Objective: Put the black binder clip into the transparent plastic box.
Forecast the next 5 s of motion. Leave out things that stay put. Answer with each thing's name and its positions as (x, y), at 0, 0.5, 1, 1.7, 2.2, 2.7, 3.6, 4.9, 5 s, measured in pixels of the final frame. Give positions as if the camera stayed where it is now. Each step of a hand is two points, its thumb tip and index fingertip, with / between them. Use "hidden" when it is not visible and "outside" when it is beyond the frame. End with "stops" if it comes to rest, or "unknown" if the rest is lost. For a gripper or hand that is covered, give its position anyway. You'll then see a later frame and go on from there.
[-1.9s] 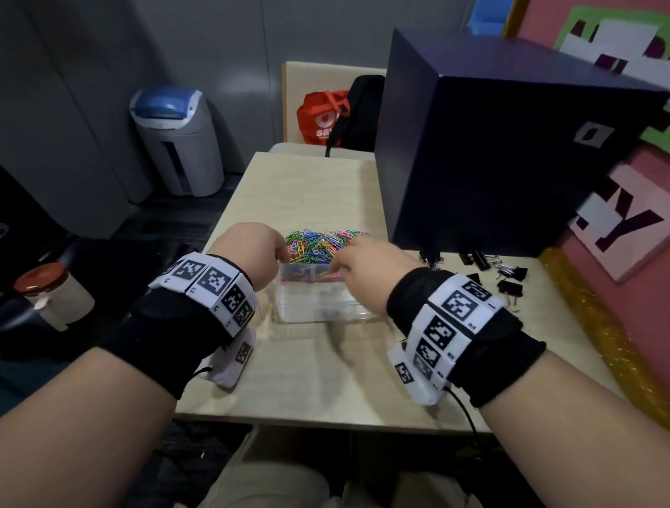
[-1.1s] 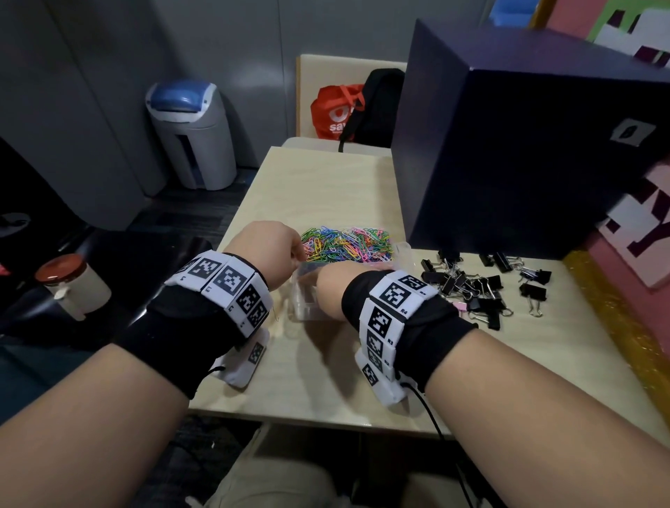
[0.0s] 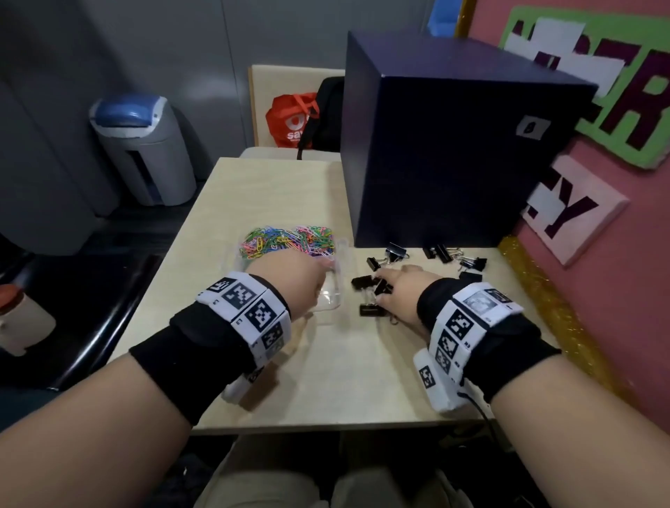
transparent plastic box with paper clips: (290, 262) (280, 247) stops
large black binder clip: hidden hidden hidden (337, 311) (313, 298) (304, 300) hidden hidden hidden
left hand: (308, 289)/(317, 289) (376, 331)/(367, 298) (341, 323)/(352, 310) (334, 308)/(343, 294) (303, 293)/(316, 287) (282, 259)/(286, 254) (296, 299)/(309, 296) (314, 295)/(327, 291) (314, 294)/(324, 292)
right hand: (378, 297)/(379, 272) (427, 278)/(448, 264) (370, 297)/(383, 276) (355, 252)/(357, 246) (308, 248)/(298, 238) (364, 256)/(365, 253) (372, 285)/(366, 278) (384, 334)/(374, 290) (381, 326)/(371, 291)

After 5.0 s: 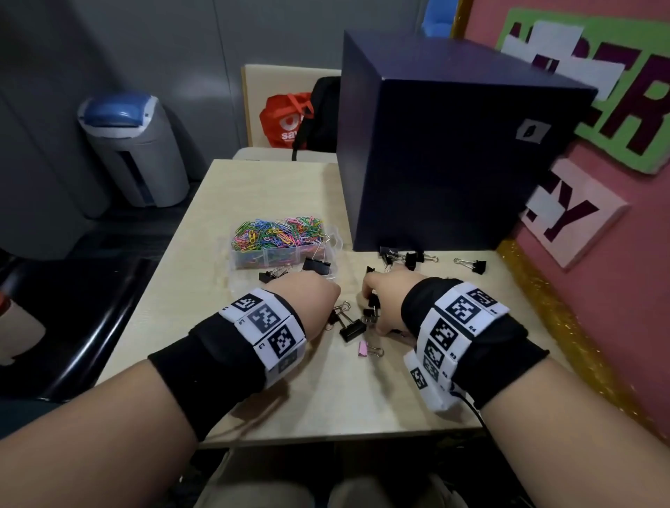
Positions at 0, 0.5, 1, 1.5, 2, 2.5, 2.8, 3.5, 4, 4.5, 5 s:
large black binder clip: hidden hidden hidden (299, 327) (315, 322) (298, 273) hidden hidden hidden hidden hidden
black binder clip: (333, 316) (333, 316) (333, 316) (333, 316) (333, 316) (333, 316) (333, 316) (333, 316) (319, 308) (322, 312) (319, 318)
black binder clip: (414, 258) (414, 258) (414, 258) (414, 258) (414, 258) (414, 258) (414, 258) (414, 258) (414, 258) (414, 258) (351, 285)
black binder clip: (388, 253) (388, 253) (388, 253) (388, 253) (388, 253) (388, 253) (388, 253) (388, 253) (388, 253) (388, 253) (353, 277)
left hand: (313, 300)/(323, 298) (302, 298)/(314, 298) (295, 263)/(291, 253) (278, 261)/(279, 253) (304, 315)/(317, 304) (302, 279)/(300, 263) (265, 260)/(257, 246) (313, 274)/(311, 274) (325, 314)/(343, 299) (320, 317)/(335, 307) (323, 322)/(325, 312)
right hand: (381, 332)/(371, 295) (372, 305)/(372, 272) (351, 268)/(353, 256) (320, 239)/(327, 222) (375, 288)/(363, 274) (360, 302)/(370, 297) (355, 297)/(365, 294) (315, 244)/(312, 241) (385, 278)/(383, 261) (394, 269)/(437, 257) (373, 292)/(374, 280)

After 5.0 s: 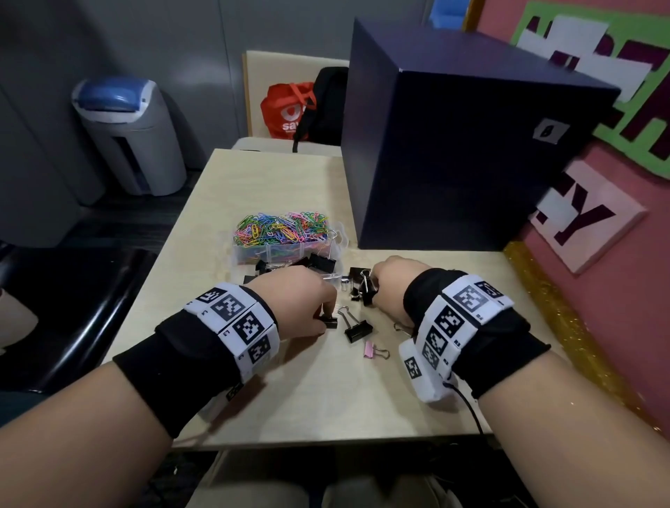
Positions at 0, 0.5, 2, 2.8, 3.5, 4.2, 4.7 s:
large black binder clip: (358, 331) (358, 331) (339, 311) (351, 293) (327, 263) hidden hidden
black binder clip: (367, 290) (350, 303) hidden hidden hidden hidden hidden
black binder clip: (358, 275) (348, 283) (353, 293) hidden hidden hidden hidden
left hand: (327, 322)/(330, 311) (324, 329)/(326, 312) (341, 317)/(339, 304) (345, 290)/(367, 266) (325, 238)/(318, 245) (327, 332)/(328, 311) (330, 319)/(318, 313)
right hand: (378, 292)/(379, 279) (358, 305)/(365, 281) (381, 282)/(380, 283) (379, 295)/(362, 272) (387, 288)/(384, 289) (403, 327)/(408, 315) (378, 306)/(381, 306)

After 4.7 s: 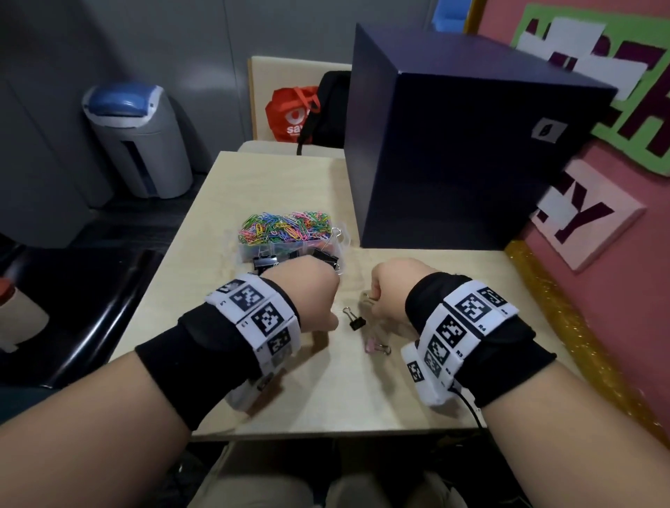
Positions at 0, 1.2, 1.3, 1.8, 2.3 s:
left hand: (332, 315)/(320, 309) (329, 324)/(311, 318) (324, 326)/(305, 318) (290, 256)/(290, 248) (280, 275)/(279, 268)
right hand: (379, 303)/(382, 303) (368, 311)/(388, 313) (360, 294)/(374, 297) (326, 234)/(326, 218) (341, 243)/(325, 246)

